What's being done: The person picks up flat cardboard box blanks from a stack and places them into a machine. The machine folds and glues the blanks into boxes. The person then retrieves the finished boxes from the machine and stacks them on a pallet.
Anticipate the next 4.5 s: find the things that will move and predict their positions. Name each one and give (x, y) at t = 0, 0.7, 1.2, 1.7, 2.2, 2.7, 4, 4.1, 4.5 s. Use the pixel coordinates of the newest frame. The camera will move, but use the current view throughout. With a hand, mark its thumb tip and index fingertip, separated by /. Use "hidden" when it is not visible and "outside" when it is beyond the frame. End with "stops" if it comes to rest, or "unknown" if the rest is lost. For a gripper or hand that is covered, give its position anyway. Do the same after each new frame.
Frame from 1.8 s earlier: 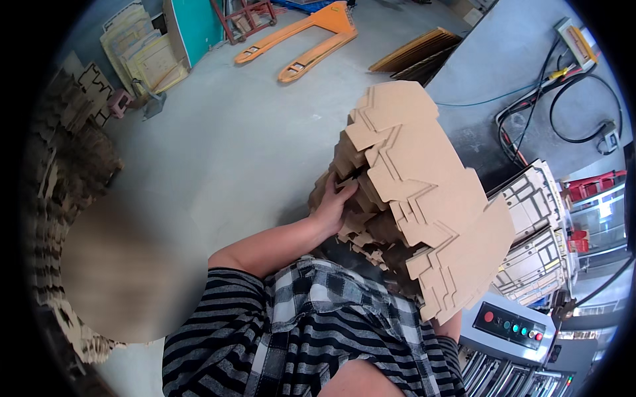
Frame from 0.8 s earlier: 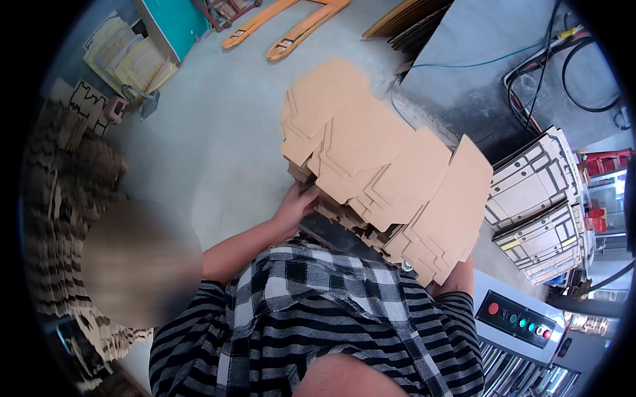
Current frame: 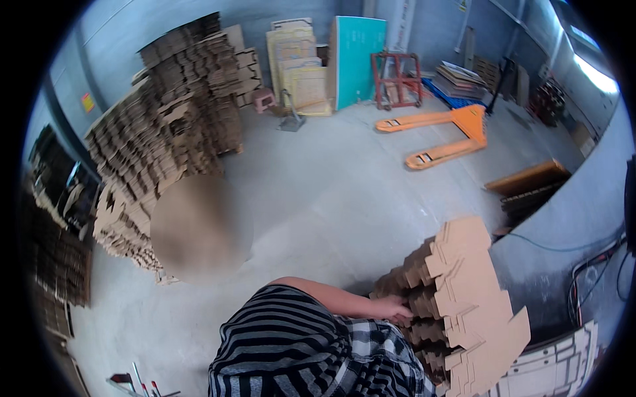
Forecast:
bundle of flat brown cardboard box blanks: (475, 301) (475, 301) (475, 301) (475, 301) (482, 313) (491, 317) (503, 291) (501, 290) (492, 287)
left hand: (410, 316)/(412, 312) (392, 267)/(393, 266) (434, 201)/(436, 210) (444, 224)/(450, 226) (447, 218)/(451, 224) (445, 226)/(451, 227) (446, 214)/(458, 179) (444, 218)/(457, 181) (445, 228)/(458, 193)
right hand: (454, 339)/(453, 335) (466, 343)/(466, 339) outside/(483, 389) (497, 386)/(489, 382) (498, 374)/(482, 376) (504, 367)/(490, 371) (505, 386)/(520, 376) (503, 385)/(517, 375) (495, 386)/(511, 375)

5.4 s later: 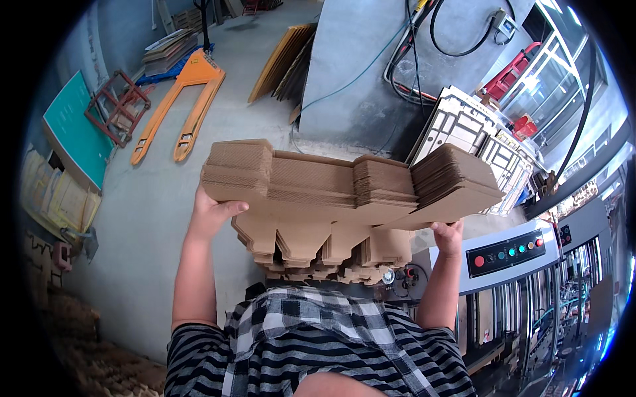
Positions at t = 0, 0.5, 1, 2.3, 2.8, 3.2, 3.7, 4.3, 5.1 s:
left hand: (248, 208)/(235, 166) (254, 208)/(223, 151) (250, 204)/(220, 150) (359, 219)/(345, 168) (373, 216)/(369, 170) (367, 206)/(368, 169) (358, 204)/(355, 148) (362, 213)/(347, 158) (359, 215)/(341, 167)
right hand: (430, 227)/(435, 207) (432, 227)/(435, 202) (424, 226)/(431, 204) (422, 228)/(431, 204) (424, 226)/(430, 208) (421, 219)/(429, 203) (419, 223)/(426, 206) (417, 223)/(425, 204) (416, 222)/(423, 202)

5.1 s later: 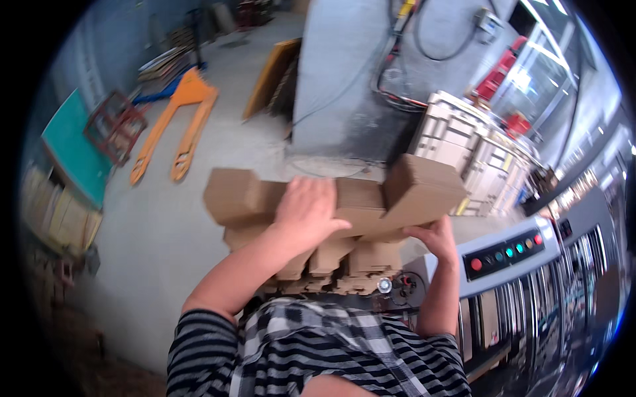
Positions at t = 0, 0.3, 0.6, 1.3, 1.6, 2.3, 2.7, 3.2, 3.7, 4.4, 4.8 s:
bundle of flat brown cardboard box blanks: (330, 210) (335, 212) (333, 210) (334, 209) (331, 209) (331, 212) (328, 214) (332, 213) (346, 219) outside outside
left hand: (345, 227)/(326, 180) (351, 230)/(331, 182) (349, 224)/(332, 176) (350, 223)/(331, 178) (338, 222)/(319, 173) (332, 228)/(320, 187) (330, 228)/(320, 185) (334, 229)/(326, 191) (332, 230)/(335, 184) (372, 337)/(406, 325) (405, 390)/(435, 380)
right hand: (406, 230)/(412, 210) (412, 233)/(420, 214) (413, 232)/(424, 211) (416, 230)/(421, 212) (410, 229)/(417, 213) (408, 232)/(416, 211) (416, 234)/(423, 215) (347, 220)/(352, 171) (349, 222)/(358, 200) outside outside

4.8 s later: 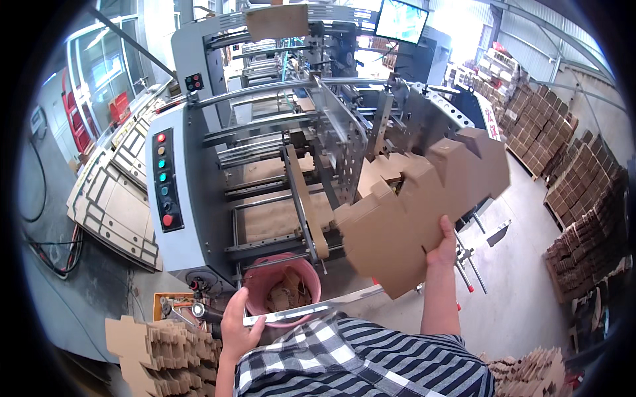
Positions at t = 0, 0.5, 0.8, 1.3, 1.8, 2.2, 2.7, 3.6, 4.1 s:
bundle of flat brown cardboard box blanks: (417, 206) (423, 186) (409, 183) (405, 178) (405, 189) (403, 187) (401, 188) (387, 175) (383, 172)
left hand: (263, 320)/(245, 292) (311, 290)/(308, 256) (311, 286)/(311, 253) (297, 289)/(297, 257) (299, 289)/(298, 258) (300, 289)/(298, 260) (299, 289)/(298, 259) (300, 292)/(298, 264) (304, 291)/(303, 264)
right hand: (443, 215)/(435, 208) (439, 182)/(436, 183) (423, 176)/(424, 179) (415, 170)/(417, 177) (411, 180)/(413, 184) (410, 177)/(411, 180) (413, 181)/(410, 185) (396, 168)/(396, 170) (391, 166)/(390, 173)

